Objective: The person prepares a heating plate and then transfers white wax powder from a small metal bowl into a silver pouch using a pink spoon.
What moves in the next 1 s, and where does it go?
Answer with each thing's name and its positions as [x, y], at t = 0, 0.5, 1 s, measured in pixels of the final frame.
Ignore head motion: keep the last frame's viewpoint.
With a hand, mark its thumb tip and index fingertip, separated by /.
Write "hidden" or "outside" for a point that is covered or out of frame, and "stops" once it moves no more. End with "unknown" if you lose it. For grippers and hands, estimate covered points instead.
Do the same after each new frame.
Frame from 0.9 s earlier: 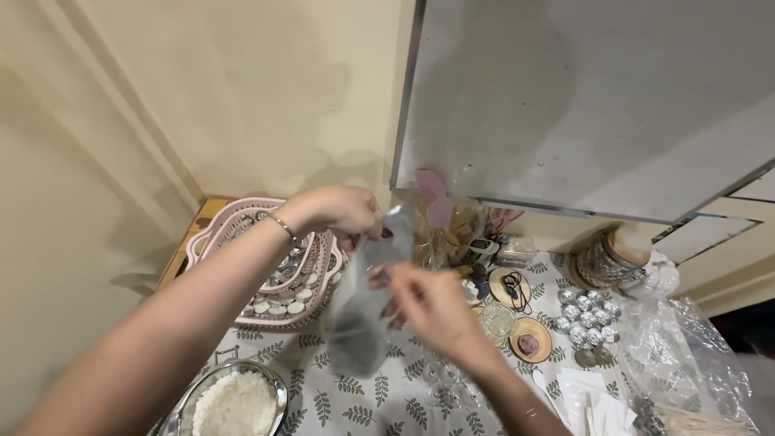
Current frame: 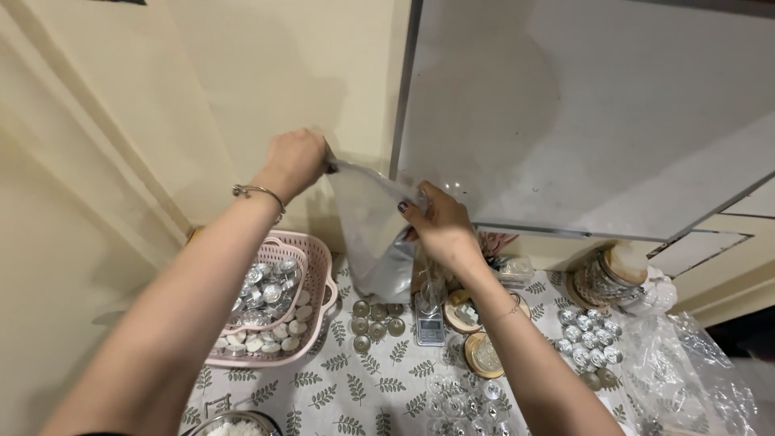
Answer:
left hand: [326, 163]/[318, 161] [321, 179]/[317, 176] [319, 194]/[313, 186]

